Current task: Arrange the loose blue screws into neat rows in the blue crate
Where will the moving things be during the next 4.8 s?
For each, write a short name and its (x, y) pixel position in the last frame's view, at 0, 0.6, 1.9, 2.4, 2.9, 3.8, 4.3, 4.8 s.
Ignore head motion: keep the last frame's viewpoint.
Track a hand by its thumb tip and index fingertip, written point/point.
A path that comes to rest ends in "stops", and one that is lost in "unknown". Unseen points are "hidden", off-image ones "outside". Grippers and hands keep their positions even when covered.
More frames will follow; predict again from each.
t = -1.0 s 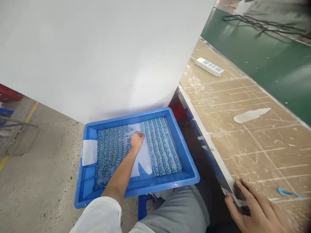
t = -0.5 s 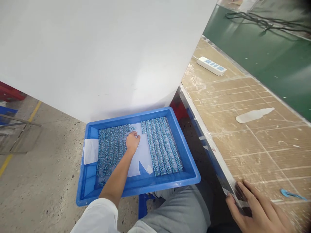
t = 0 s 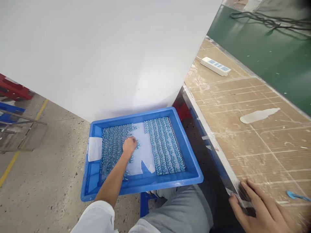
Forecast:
small blue screw: (135, 140) (145, 136) (146, 135) (147, 134) hidden hidden hidden hidden
left hand: (135, 141)/(136, 139) (145, 137)/(144, 136) (147, 137)/(145, 134) (147, 136)/(148, 135) (135, 138)/(136, 135) (141, 140)/(142, 140) (145, 141)/(145, 139) (146, 139)/(146, 137)

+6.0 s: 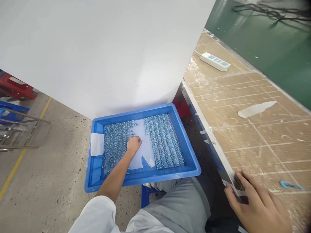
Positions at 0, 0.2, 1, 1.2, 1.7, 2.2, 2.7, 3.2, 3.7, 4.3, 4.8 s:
small blue screw: (140, 140) (143, 137) (146, 136) (146, 135) (146, 134) hidden hidden hidden hidden hidden hidden
small blue screw: hidden hidden hidden hidden hidden hidden (136, 144) (142, 143) (146, 140) (146, 139) hidden
left hand: (140, 141)/(141, 140) (143, 139)/(143, 138) (147, 137)/(144, 133) (147, 136)/(145, 133) (147, 134)/(145, 133) (138, 136)/(138, 134) (136, 145)/(137, 143) (142, 144)/(142, 142) (146, 141)/(146, 139) (145, 140)/(144, 138) (142, 145)/(148, 144)

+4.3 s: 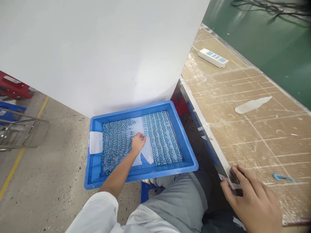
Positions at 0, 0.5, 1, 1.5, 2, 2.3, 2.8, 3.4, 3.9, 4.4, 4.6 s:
small blue screw: hidden hidden (140, 143) (142, 141) (146, 139) (147, 138) hidden hidden hidden hidden hidden
small bunch of blue screws: (133, 122) (133, 122) (133, 122) (133, 122) (133, 122) (133, 122) (133, 122) (135, 124) (138, 140) hidden hidden
left hand: (143, 138)/(143, 135) (140, 143)/(146, 141) (139, 145)/(141, 143) (142, 142)/(143, 140) (146, 140)/(145, 139) (147, 139)/(145, 138) (133, 126)/(133, 123) (136, 127)/(136, 126) (138, 143)/(139, 139) (138, 142)/(138, 140) (139, 144)/(140, 144)

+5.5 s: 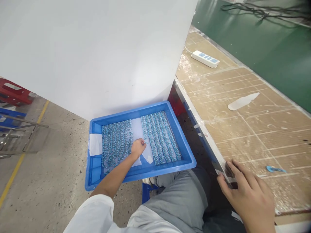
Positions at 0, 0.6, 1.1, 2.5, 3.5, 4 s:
left hand: (144, 144)/(144, 143) (145, 143)/(144, 142) (138, 138)/(137, 137) (145, 144)/(144, 143) stops

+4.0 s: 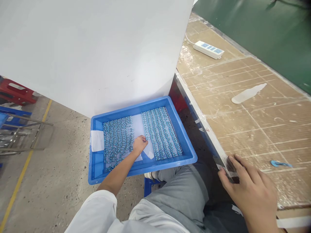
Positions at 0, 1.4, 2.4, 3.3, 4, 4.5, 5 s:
small blue screw: hidden (136, 133) (146, 143) hidden hidden hidden hidden
small blue screw: hidden hidden hidden (129, 149) (140, 149) (144, 150) (147, 148)
left hand: (146, 142)/(146, 139) (135, 135)/(136, 135) (145, 145)/(145, 142) (129, 152)/(128, 144) (139, 151)/(139, 148) (144, 153)/(145, 150) (147, 150)/(149, 149)

